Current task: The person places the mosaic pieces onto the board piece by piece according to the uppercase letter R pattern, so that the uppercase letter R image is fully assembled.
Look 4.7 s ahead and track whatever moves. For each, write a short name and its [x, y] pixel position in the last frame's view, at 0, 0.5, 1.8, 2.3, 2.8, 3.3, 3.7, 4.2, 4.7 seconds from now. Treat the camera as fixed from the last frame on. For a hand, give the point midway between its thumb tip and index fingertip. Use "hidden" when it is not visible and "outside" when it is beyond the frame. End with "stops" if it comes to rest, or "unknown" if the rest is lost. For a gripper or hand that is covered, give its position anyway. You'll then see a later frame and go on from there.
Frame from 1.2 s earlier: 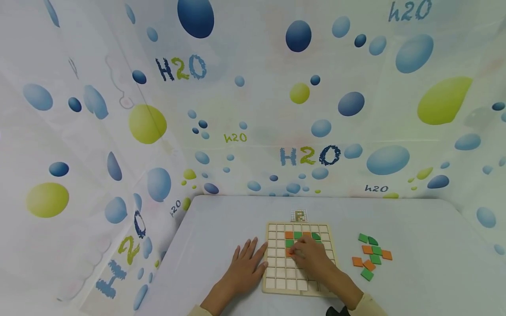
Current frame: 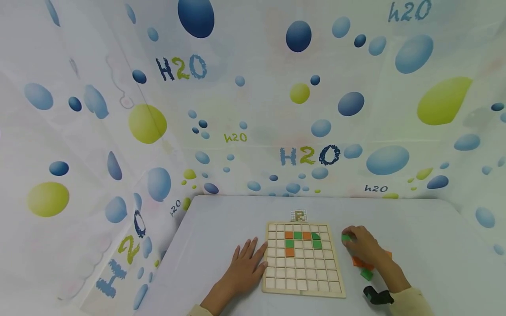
green square tile: [346, 238] [341, 243] [305, 248] [298, 252] stops
orange square tile: [357, 262] [357, 262] [357, 262] [357, 262] [357, 262] [356, 262] [356, 261] [349, 253] [349, 251]
right hand: [337, 238] [333, 243] [297, 249] [291, 255] [293, 257] [327, 257] [345, 260] [339, 252] [342, 252]

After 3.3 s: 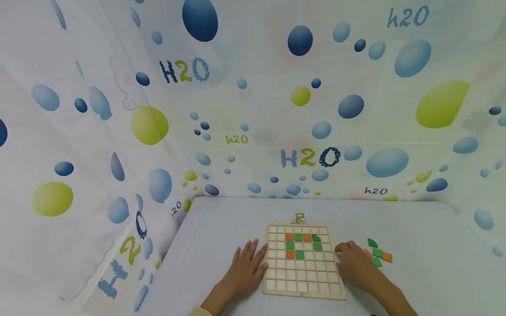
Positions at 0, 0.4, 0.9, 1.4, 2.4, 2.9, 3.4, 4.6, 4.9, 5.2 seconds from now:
orange square tile: [356, 263] [356, 263] [350, 254] [349, 253] [344, 249] [328, 245] [312, 251] [309, 254] stops
right hand: [328, 258] [345, 262] [340, 254] [342, 254] [336, 248] [322, 244] [305, 252] [333, 234] [362, 236] [361, 236]

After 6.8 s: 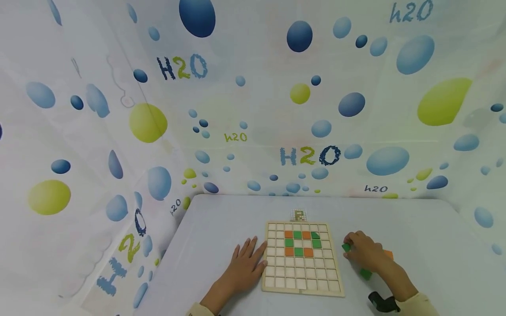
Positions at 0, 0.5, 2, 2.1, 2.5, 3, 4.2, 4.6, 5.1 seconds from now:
green quarter-circle tile: [346, 247] [345, 247] [317, 252] stops
green square tile: [378, 250] [378, 250] [378, 250] [378, 250] [378, 250] hidden [358, 234] [346, 239] [333, 241]
right hand: [338, 249] [336, 250] [311, 254] [310, 254] [319, 251] unknown

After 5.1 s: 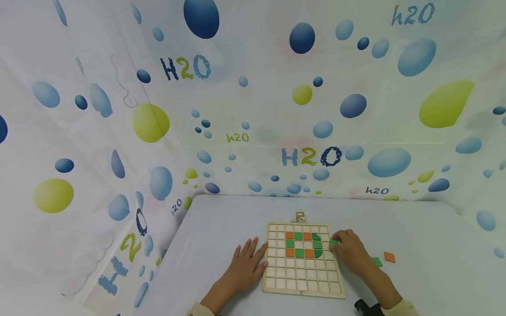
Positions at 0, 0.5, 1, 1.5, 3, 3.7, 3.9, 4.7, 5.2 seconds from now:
green square tile: [334, 242] [303, 252] [290, 261] stops
orange square tile: [362, 251] [362, 251] [362, 251] [362, 251] hidden [353, 255] [354, 255] [347, 253] [316, 256]
right hand: [326, 243] [295, 254] [281, 264] [280, 264] [335, 245] [343, 253] [344, 254] [338, 253] [307, 256]

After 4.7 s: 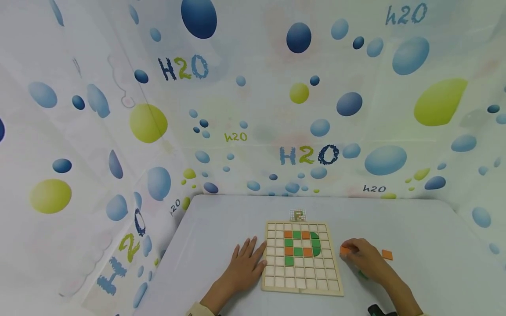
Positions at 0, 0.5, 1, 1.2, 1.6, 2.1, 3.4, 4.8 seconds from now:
orange square tile: [345, 250] [315, 253] [300, 259] stops
orange square tile: [367, 264] [367, 264] [367, 264] [367, 264] [367, 264] hidden [358, 254] [311, 257]
right hand: [336, 251] [306, 254] [292, 264] [292, 265] [292, 265] [321, 259] [349, 254] [303, 258]

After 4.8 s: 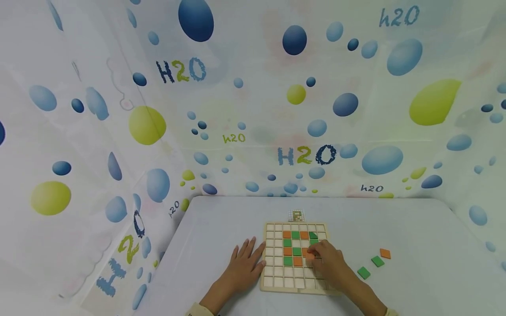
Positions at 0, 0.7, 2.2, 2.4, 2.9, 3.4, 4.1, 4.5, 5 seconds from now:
orange square tile: [310, 256] [290, 267] [288, 271] stops
green square tile: [378, 262] [378, 262] hidden [373, 262] [364, 258] [346, 252] [311, 269] [308, 273] [308, 273]
right hand: [301, 257] [280, 272] unknown

